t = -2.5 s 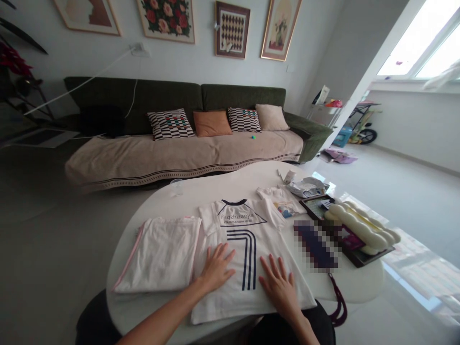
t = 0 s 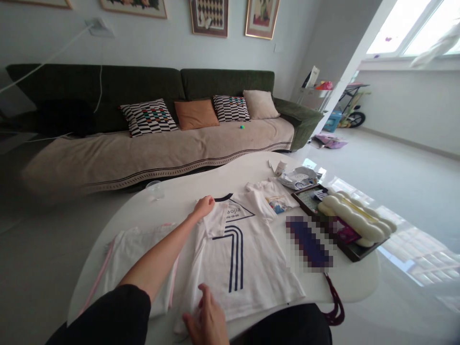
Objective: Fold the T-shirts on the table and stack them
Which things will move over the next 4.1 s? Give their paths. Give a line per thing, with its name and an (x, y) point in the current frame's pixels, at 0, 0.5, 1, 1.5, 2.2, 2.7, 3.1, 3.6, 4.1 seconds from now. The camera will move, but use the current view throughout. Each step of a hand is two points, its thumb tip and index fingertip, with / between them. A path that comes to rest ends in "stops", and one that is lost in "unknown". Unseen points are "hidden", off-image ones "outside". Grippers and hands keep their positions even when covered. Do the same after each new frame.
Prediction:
left hand: (218, 203)/(217, 201) (207, 202)/(207, 198) (198, 203)/(197, 201) (199, 201)/(196, 201) (214, 220)/(213, 208) (226, 223)/(223, 209) (249, 210)/(248, 201) (250, 191)/(249, 191) (226, 198)/(225, 201)
right hand: (191, 318)/(196, 289) (201, 315)/(192, 304) (219, 230)/(220, 227) (220, 210)/(224, 207) (225, 279)/(220, 274) (204, 316)/(205, 286) (277, 254)/(278, 249) (277, 270)/(275, 273) (251, 301)/(241, 280)

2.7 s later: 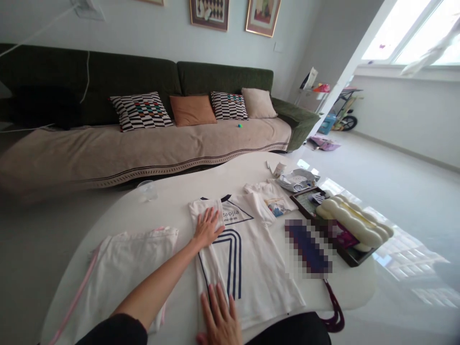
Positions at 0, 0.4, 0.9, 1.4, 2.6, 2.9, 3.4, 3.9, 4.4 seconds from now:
white number 7 T-shirt with navy trim: (239, 261) (239, 263) (236, 259) (229, 260) (223, 261) (224, 262) (224, 265) (225, 273) (229, 280)
left hand: (223, 227)/(220, 212) (247, 214)/(247, 204) (248, 193)/(248, 193) (223, 201)/(222, 204) (229, 230)/(230, 216) (233, 244)/(233, 221) outside/(223, 327) outside/(236, 332) (215, 278)/(208, 286)
right hand: (199, 332)/(200, 298) (277, 261)/(278, 256) (277, 279)/(275, 282) (249, 312)/(239, 289) (238, 299)/(233, 272) (245, 309)/(239, 276) (274, 328)/(245, 306) outside/(248, 326) (255, 263)/(247, 259)

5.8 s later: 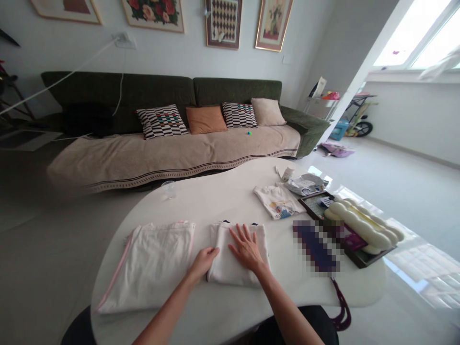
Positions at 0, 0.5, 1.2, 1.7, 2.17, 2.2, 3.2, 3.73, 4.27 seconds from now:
white number 7 T-shirt with navy trim: (239, 254) (239, 254) (237, 254) (241, 267) (242, 282) (239, 289) (247, 267) (263, 256) (279, 202)
left hand: (222, 248)/(221, 255) (222, 228)/(222, 231) (233, 250)/(230, 231) (223, 260)/(227, 246) (192, 281)/(198, 275) (190, 286)/(196, 279) (225, 260)/(225, 265) (246, 245)/(238, 232) unknown
right hand: (230, 247)/(231, 231) (257, 233)/(260, 225) (244, 242)/(242, 229) (228, 336)/(225, 281) (240, 303)/(227, 290) (239, 291)/(228, 282) (271, 260)/(274, 260) (283, 240)/(284, 237) (293, 198)/(295, 190)

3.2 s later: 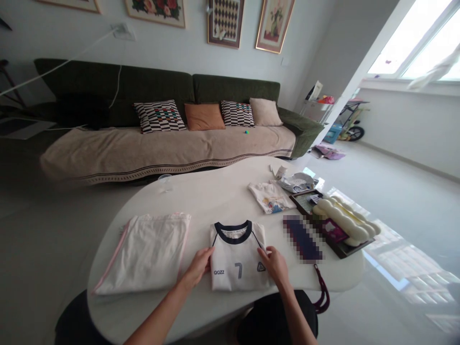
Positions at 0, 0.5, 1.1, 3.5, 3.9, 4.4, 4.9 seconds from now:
white number 7 T-shirt with navy trim: (239, 257) (259, 237) (273, 193) (278, 201) stops
smartphone with magenta case and lanyard: (303, 239) (303, 239) (303, 239) (276, 334) (283, 326) (288, 310) (286, 309)
left hand: (217, 248)/(218, 253) (238, 235)/(231, 223) unknown
right hand: (261, 249)/(264, 250) (273, 231)/(274, 229) (285, 194)/(287, 187) outside outside/(316, 323) outside/(322, 320) outside/(323, 321)

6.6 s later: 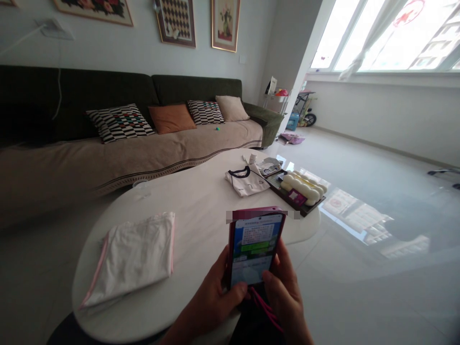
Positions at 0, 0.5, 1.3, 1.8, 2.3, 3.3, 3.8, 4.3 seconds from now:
left hand: (246, 283)/(242, 245) (240, 279)/(244, 244) (238, 280)/(239, 244) (247, 295)/(240, 245) (245, 290)/(237, 244) (247, 282)/(243, 246) (248, 281)/(245, 244) (249, 276)/(244, 241)

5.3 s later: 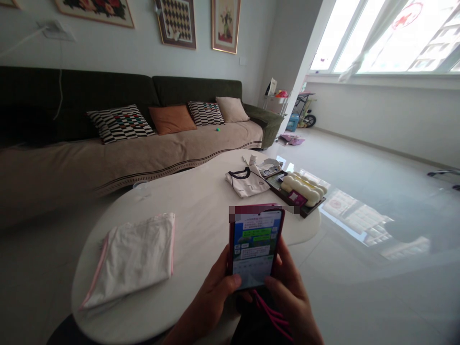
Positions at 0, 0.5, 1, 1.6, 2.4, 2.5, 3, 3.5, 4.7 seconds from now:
left hand: (240, 277)/(245, 245) (240, 278)/(245, 247) (241, 277)/(245, 244) (240, 277)/(244, 244) (240, 276)/(246, 245) (241, 277)/(246, 244) (236, 266)/(250, 247) (235, 264)/(250, 244) (233, 262)/(243, 238)
right hand: (269, 273)/(276, 235) (271, 276)/(278, 236) (272, 276)/(278, 236) (274, 261)/(276, 236) (272, 265)/(277, 237) (271, 265)/(277, 237) (272, 267)/(279, 239) (274, 266)/(279, 238) (283, 257)/(274, 241)

